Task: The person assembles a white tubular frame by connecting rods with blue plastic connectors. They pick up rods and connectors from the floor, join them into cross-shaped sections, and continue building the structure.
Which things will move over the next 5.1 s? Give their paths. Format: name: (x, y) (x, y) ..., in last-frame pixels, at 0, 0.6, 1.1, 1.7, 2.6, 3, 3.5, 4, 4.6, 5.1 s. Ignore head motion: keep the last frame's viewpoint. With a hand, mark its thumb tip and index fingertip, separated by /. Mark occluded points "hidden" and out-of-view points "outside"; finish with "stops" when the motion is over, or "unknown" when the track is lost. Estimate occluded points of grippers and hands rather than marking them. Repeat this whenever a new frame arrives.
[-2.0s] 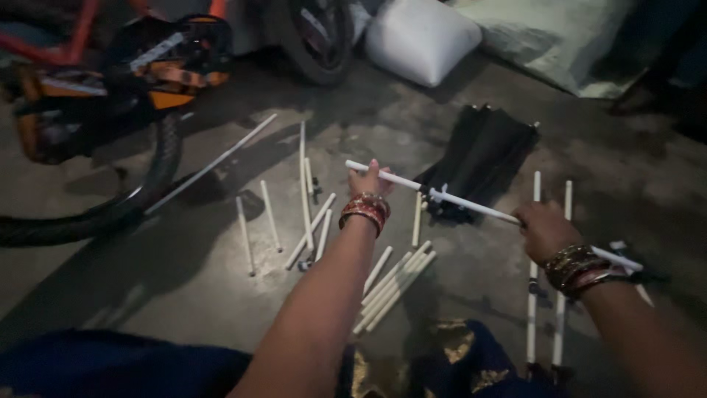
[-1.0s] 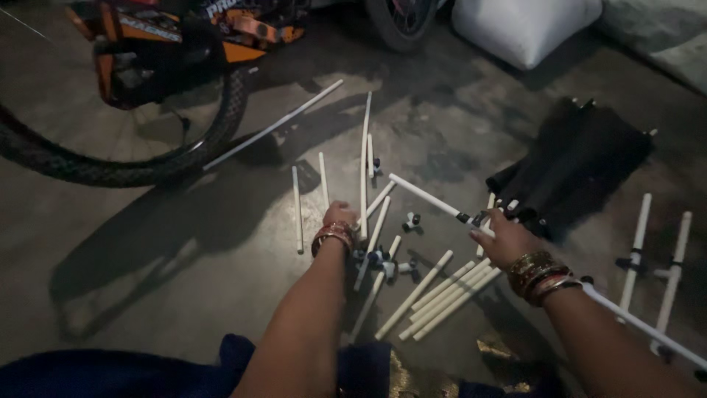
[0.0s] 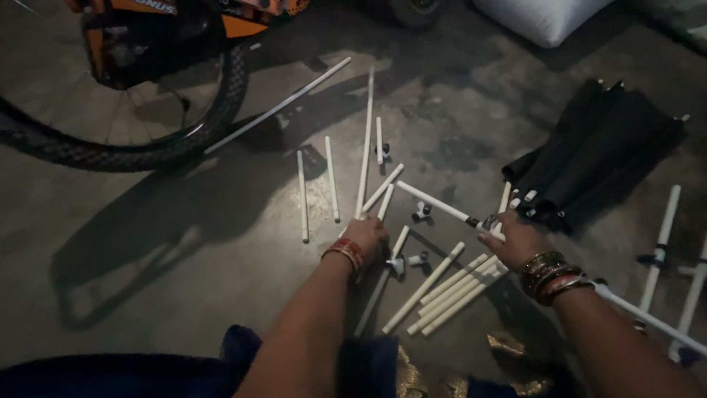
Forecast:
long white jointed rod assembly: (535, 256) (537, 253) (543, 252) (542, 253) (544, 254) (545, 256) (549, 248) (542, 258) (522, 248) (525, 243)
blue plastic connector: (379, 248) (375, 201) (383, 190) (388, 185) (393, 180) (387, 189) (397, 188) (402, 193) (406, 163) (412, 160)
left hand: (377, 241)/(386, 237) (381, 208)/(383, 192) (384, 199)/(387, 182) (381, 180)/(384, 178) (398, 189)/(394, 173) (392, 195)/(391, 187) (394, 177)/(395, 180) (395, 184)/(397, 182) (369, 170)/(367, 162) (374, 163)/(367, 159)
right hand: (482, 237)/(499, 222) (483, 241)/(497, 224) (496, 241)/(505, 219) (493, 244)/(506, 222) (491, 239)/(512, 222) (491, 247)/(510, 227) (493, 234)/(511, 218) (488, 234)/(499, 222) (476, 217)/(488, 216) (483, 211)/(492, 212)

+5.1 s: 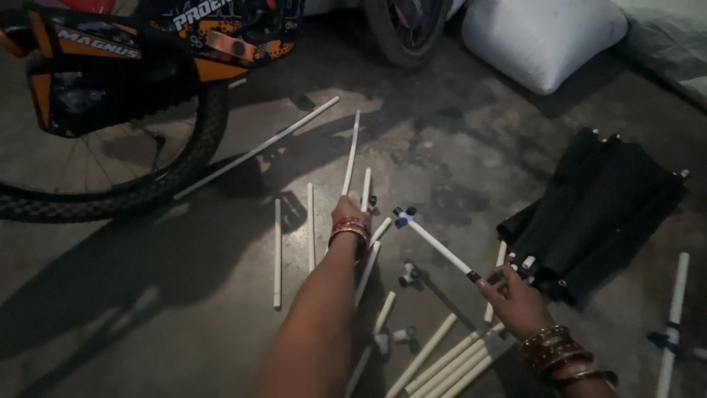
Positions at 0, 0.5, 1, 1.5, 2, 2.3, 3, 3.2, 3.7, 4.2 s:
long white jointed rod assembly: (528, 321) (537, 319) (555, 331) (569, 337) (572, 341) (581, 348) (585, 349) (600, 366) (605, 381) (613, 393)
blue plastic connector: (403, 218) (402, 215) (410, 215) (414, 221) (413, 220) (415, 235) (420, 241) (445, 251) (487, 286) (495, 300)
short white rod: (366, 191) (357, 183) (358, 184) (366, 178) (364, 176) (367, 192) (370, 208) (401, 211) (445, 249) (453, 262)
left hand: (363, 216)/(355, 211) (386, 195)/(386, 198) (393, 194)/(390, 195) (400, 195)/(398, 200) (392, 174)/(400, 187) (377, 183)/(385, 186) (385, 198)/(395, 205) (415, 204)/(423, 209) (396, 235)/(390, 228) (400, 274)/(405, 263)
right hand: (480, 281)/(491, 280) (484, 281)/(494, 276) (499, 289)/(511, 280) (515, 297)/(528, 288) (514, 299)/(527, 290) (520, 306)/(531, 296) (519, 312)/(529, 291) (513, 318)/(512, 298) (520, 311)/(516, 307) (528, 324)/(524, 324)

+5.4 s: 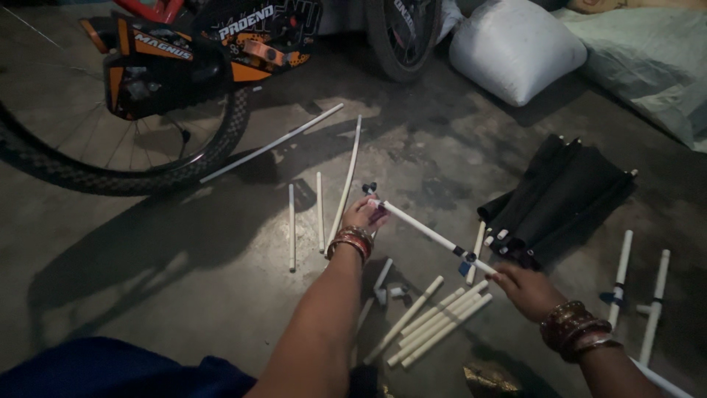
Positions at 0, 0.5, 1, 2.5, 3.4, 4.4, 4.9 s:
long white jointed rod assembly: (569, 318) (576, 318) (582, 314) (604, 322) (626, 330) (640, 340) (634, 357)
blue plastic connector: (467, 261) (475, 256) (481, 256) (488, 258) (504, 260) (518, 260) (529, 272)
short white rod: (421, 227) (428, 219) (432, 221) (439, 226) (454, 223) (468, 225) (478, 224)
white and black plastic connector: (377, 205) (384, 195) (387, 196) (398, 201) (413, 198) (428, 196) (444, 187)
left hand: (371, 203)/(375, 197) (380, 193)/(381, 189) (388, 193)/(392, 195) (398, 195)/(397, 198) (414, 191)/(410, 201) (438, 187)/(428, 195) (452, 181)/(443, 184)
right hand: (496, 276)/(492, 276) (507, 272)/(501, 275) (509, 272)/(505, 270) (519, 277)/(519, 273) (537, 278)/(537, 285) (529, 275)/(533, 267) (539, 255)/(534, 292)

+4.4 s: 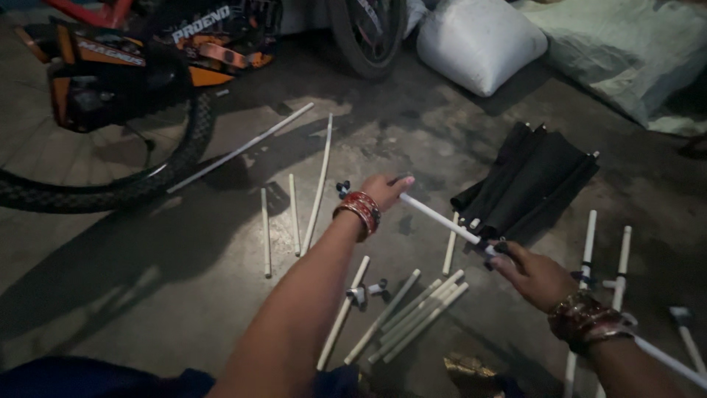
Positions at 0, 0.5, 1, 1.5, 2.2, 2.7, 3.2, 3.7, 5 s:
long white jointed rod assembly: (602, 316) (597, 333) (619, 305) (617, 297) (625, 321) (623, 343) (632, 299) (623, 300) (624, 298)
blue plastic connector: (488, 249) (499, 259) (498, 258) (498, 250) (512, 244) (519, 260) (528, 242) (519, 256) (524, 242)
short white rod: (440, 218) (449, 216) (441, 232) (444, 224) (457, 203) (465, 221) (471, 212) (459, 229) (467, 211)
white and black plastic connector: (398, 191) (410, 182) (397, 213) (399, 206) (412, 173) (422, 189) (419, 185) (408, 206) (416, 184)
left hand: (409, 182)/(400, 191) (421, 175)/(413, 179) (406, 204)/(399, 213) (409, 186)/(395, 204) (408, 157)/(415, 168) (420, 180)/(416, 186) (421, 167)/(420, 180) (417, 193)/(400, 208) (416, 181)/(423, 178)
right hand: (499, 263)/(502, 254) (507, 242)/(505, 278) (502, 250)/(513, 269) (501, 244)/(514, 247) (520, 229)/(520, 262) (507, 263)/(510, 261) (519, 249)/(528, 242) (506, 259)/(511, 253) (508, 245)/(516, 236)

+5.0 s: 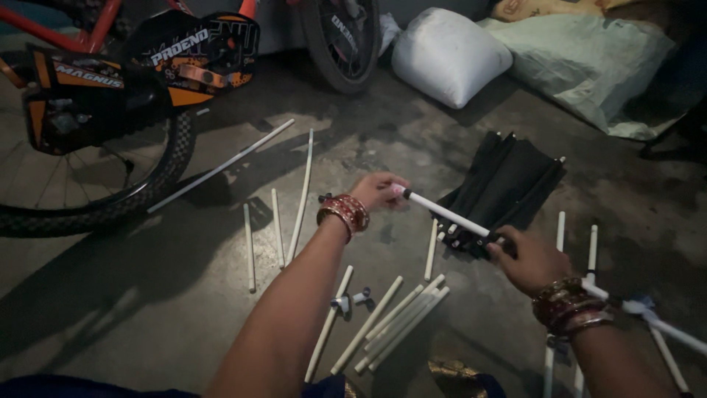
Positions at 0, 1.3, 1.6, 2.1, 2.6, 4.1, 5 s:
long white jointed rod assembly: (597, 291) (605, 291) (605, 288) (608, 291) (604, 288) (684, 353) outside
blue plastic connector: (503, 242) (509, 240) (508, 243) (514, 234) (515, 233) (574, 274) (666, 298)
short white rod: (449, 214) (457, 210) (454, 213) (459, 201) (462, 199) (545, 228) (674, 250)
white and black plastic connector: (400, 191) (407, 177) (405, 182) (407, 172) (412, 169) (502, 190) (658, 208)
left hand: (400, 188)/(406, 185) (408, 181)/(413, 172) (410, 182)/(407, 188) (412, 178)/(423, 165) (416, 175)/(417, 172) (464, 212)/(453, 201) (472, 260)/(462, 245)
right hand: (488, 245)/(496, 237) (496, 246)/(504, 238) (495, 247)/(503, 241) (497, 236)/(505, 230) (500, 239)/(512, 228) (557, 276)/(571, 269) (641, 302)/(652, 303)

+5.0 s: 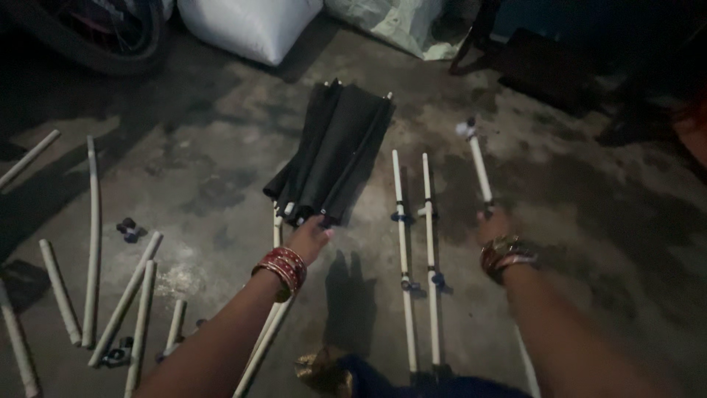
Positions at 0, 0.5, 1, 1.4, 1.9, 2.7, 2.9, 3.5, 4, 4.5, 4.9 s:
long white jointed rod assembly: (510, 296) (406, 302) stops
blue plastic connector: (489, 209) (496, 254) stops
short white rod: (481, 168) (452, 229) stops
white and black plastic connector: (467, 129) (442, 193) stops
white rod assembly with blue-collared end connector: (499, 267) (499, 267) (517, 280) (442, 223) (342, 228) (310, 245) (310, 245) (310, 241) (307, 248) (308, 256) (317, 255)
short white rod: (256, 322) (256, 322) (256, 322) (256, 322) (256, 322) (256, 322) (263, 314) (238, 261) (119, 229) (116, 218) (123, 208)
left hand: (329, 233)/(319, 218) (320, 232)/(310, 218) (315, 228)/(310, 218) (310, 214)/(300, 193) (202, 181)/(203, 174) (230, 295)/(245, 275) (269, 316)/(282, 293) (253, 268)/(245, 263) (151, 210)/(153, 213) (150, 196)/(154, 199) (166, 192)/(167, 193)
right hand: (476, 216)/(485, 213) (502, 279)/(507, 275) (506, 291)/(518, 282) (437, 211)/(430, 199) (307, 228)/(301, 211) (281, 231)/(291, 226) (281, 227)/(293, 225) (285, 228)/(297, 225) (285, 236)/(296, 231) (277, 239)/(289, 230) (291, 238)/(305, 239)

